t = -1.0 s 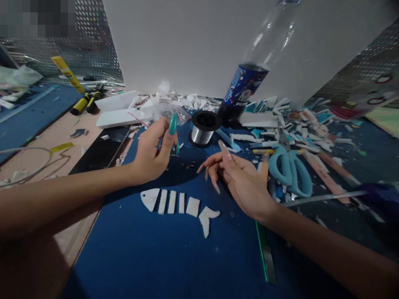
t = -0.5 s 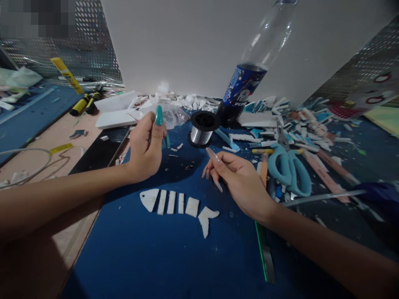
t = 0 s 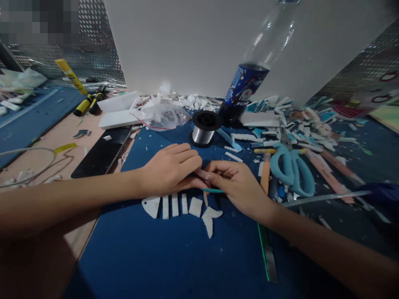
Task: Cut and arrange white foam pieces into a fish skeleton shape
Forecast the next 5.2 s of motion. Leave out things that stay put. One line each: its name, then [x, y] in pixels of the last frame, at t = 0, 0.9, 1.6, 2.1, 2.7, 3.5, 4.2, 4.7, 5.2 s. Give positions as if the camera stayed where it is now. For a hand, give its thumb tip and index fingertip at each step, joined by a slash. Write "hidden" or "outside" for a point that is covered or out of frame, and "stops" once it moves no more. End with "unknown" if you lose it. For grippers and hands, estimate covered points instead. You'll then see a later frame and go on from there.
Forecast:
thin clear fishing line: [201, 171] [206, 163] [211, 168] [221, 150] [220, 148] [216, 150] [214, 159] [213, 153] [214, 149]
left hand: [213, 189]/[193, 175] [210, 183]/[199, 167] [208, 177]/[202, 178] [171, 149]/[162, 158] [177, 148]/[166, 157] [192, 126]/[187, 145] [213, 155]/[200, 162] [209, 154]/[198, 169] [207, 147]/[197, 161]
right hand: [197, 170]/[207, 187] [206, 162]/[215, 183] [209, 161]/[212, 181] [222, 145]/[227, 173] [221, 145]/[227, 175] [218, 147]/[222, 176] [252, 142]/[212, 178] [220, 157]/[219, 177] [222, 152]/[218, 173]

